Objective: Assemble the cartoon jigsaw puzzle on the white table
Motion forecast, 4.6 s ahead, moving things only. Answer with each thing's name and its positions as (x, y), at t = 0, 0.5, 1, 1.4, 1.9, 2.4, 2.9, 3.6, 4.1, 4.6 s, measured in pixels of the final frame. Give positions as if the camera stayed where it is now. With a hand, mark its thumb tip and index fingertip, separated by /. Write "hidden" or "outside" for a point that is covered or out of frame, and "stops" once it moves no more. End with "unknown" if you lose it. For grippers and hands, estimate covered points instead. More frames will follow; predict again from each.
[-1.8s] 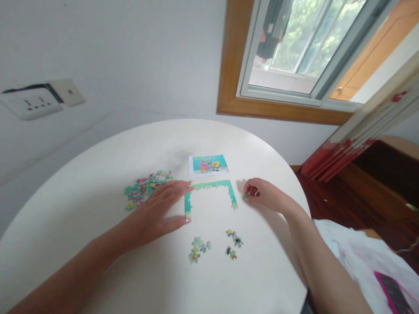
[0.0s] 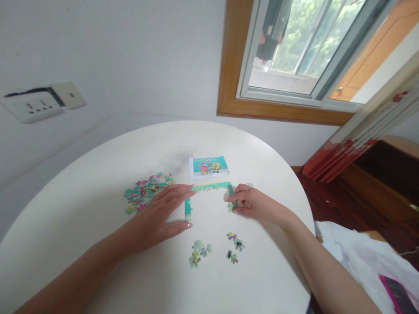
right hand: (238, 211)/(226, 205) (238, 212)/(229, 208) (238, 213)/(229, 208) (238, 212)/(229, 208) (240, 212)/(230, 208) (245, 207)/(232, 206) (243, 208)/(232, 211) (243, 208)/(232, 212) (236, 213)/(229, 203) (236, 213)/(230, 208)

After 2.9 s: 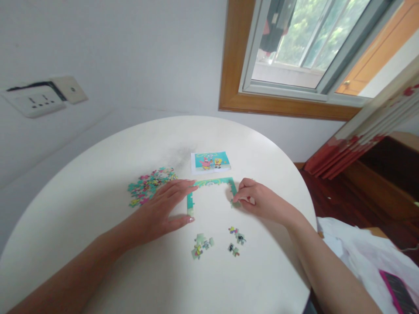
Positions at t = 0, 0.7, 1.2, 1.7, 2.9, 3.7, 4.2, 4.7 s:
left hand: (188, 214)/(197, 189) (188, 213)/(198, 188) (188, 213)/(198, 189) (187, 214)/(197, 189) (187, 214)/(196, 189) (191, 227)/(201, 210) (198, 257)/(206, 234) (196, 249)/(195, 229)
right hand: (245, 202)/(233, 206) (245, 203)/(233, 206) (237, 208)/(231, 198) (237, 207)/(231, 202) (258, 184)/(253, 180) (254, 183)/(251, 181) (236, 201)/(227, 197) (206, 239)/(202, 228)

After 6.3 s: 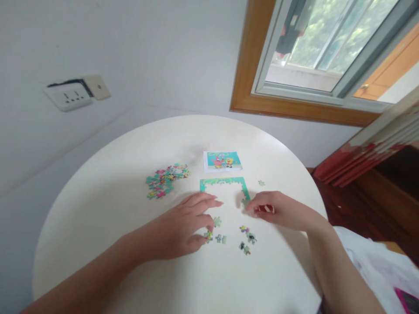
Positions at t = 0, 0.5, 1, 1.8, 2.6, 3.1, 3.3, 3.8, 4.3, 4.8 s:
yellow and purple puzzle piece: (245, 229) (244, 229) (232, 230) stops
green puzzle piece with black patch: (251, 238) (251, 238) (251, 238) (253, 238) (246, 232) (246, 231) (244, 231) (239, 232) (242, 203) (240, 199)
left hand: (201, 235)/(209, 234) (204, 235)/(210, 234) (208, 231)/(221, 230) (208, 229)/(218, 231) (210, 228)/(221, 228) (211, 229)/(222, 228) (211, 229)/(222, 228) (211, 230)/(221, 229) (222, 241)/(232, 240) (242, 254)/(241, 243)
right hand: (257, 214)/(247, 216) (255, 232)/(245, 232) (238, 228)/(232, 233) (262, 244)/(254, 240) (260, 227)/(248, 233) (258, 231)/(248, 231) (258, 231)/(247, 233) (251, 233)/(240, 238) (246, 206)/(240, 208) (246, 200)/(235, 198)

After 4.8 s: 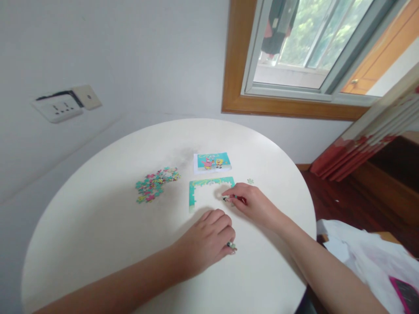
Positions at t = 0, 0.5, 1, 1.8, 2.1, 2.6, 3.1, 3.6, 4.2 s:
green puzzle piece with black patch: (227, 198) (228, 201) (226, 202) (223, 202) (223, 203) (221, 202) (221, 200) (221, 200) (222, 210)
green, yellow and black puzzle piece: (232, 248) (234, 244) (225, 226) (213, 203) (215, 204) (215, 205) (215, 206) (220, 210) (216, 202)
left hand: (231, 252)/(229, 241) (233, 243)/(228, 244) (211, 205)/(208, 210) (211, 208)/(213, 202) (213, 208)/(214, 203) (214, 210)/(213, 204) (216, 209)/(214, 205) (219, 214)/(218, 209) (213, 207)/(218, 201)
right hand: (233, 199)/(222, 198) (232, 199)/(226, 202) (227, 199)/(224, 199) (228, 205)/(223, 198) (230, 204)/(224, 201) (224, 205)/(225, 200) (225, 205)/(222, 197) (226, 200)/(219, 199) (225, 216)/(223, 206)

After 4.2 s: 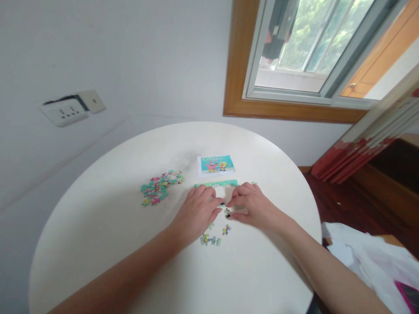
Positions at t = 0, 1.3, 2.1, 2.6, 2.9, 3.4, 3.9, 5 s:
pale green patterned puzzle piece: (211, 226) (211, 226) (211, 226) (211, 226) (211, 226) (211, 226) (210, 226) (231, 202)
left hand: (218, 210)/(223, 204) (218, 213)/(220, 209) (218, 213)/(220, 210) (219, 213)/(220, 208) (206, 198)/(212, 195) (202, 223)/(208, 223) (203, 225)/(206, 225) (209, 214)/(218, 212)
right hand: (230, 219)/(228, 209) (231, 210)/(225, 207) (236, 209)/(229, 208) (232, 210)/(227, 207) (237, 206)/(230, 205) (228, 230)/(222, 227) (216, 230)/(212, 224) (236, 200)/(235, 203)

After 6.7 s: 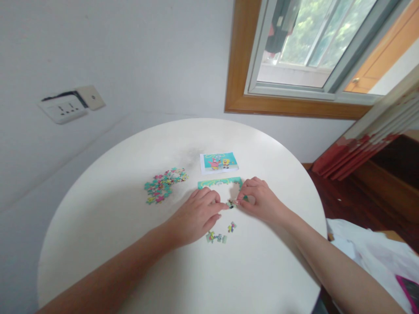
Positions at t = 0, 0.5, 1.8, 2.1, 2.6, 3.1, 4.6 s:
pale green patterned puzzle piece: (233, 201) (230, 202) (219, 205) (214, 218) (214, 222) hidden (214, 223)
yellow and purple puzzle piece: (232, 227) (232, 227) (232, 227) (232, 227) (232, 227) (231, 227) (226, 207)
left hand: (218, 214)/(227, 210) (210, 201)/(217, 202) (218, 205)/(216, 207) (215, 214)/(212, 217) (214, 221)/(207, 221) (219, 223)/(224, 219) (223, 203)/(218, 214)
right hand: (237, 202)/(239, 204) (236, 198)/(234, 200) (220, 203)/(219, 205) (225, 207)/(223, 209) (240, 228)/(236, 230) (236, 229)/(237, 231) (232, 212)/(223, 204)

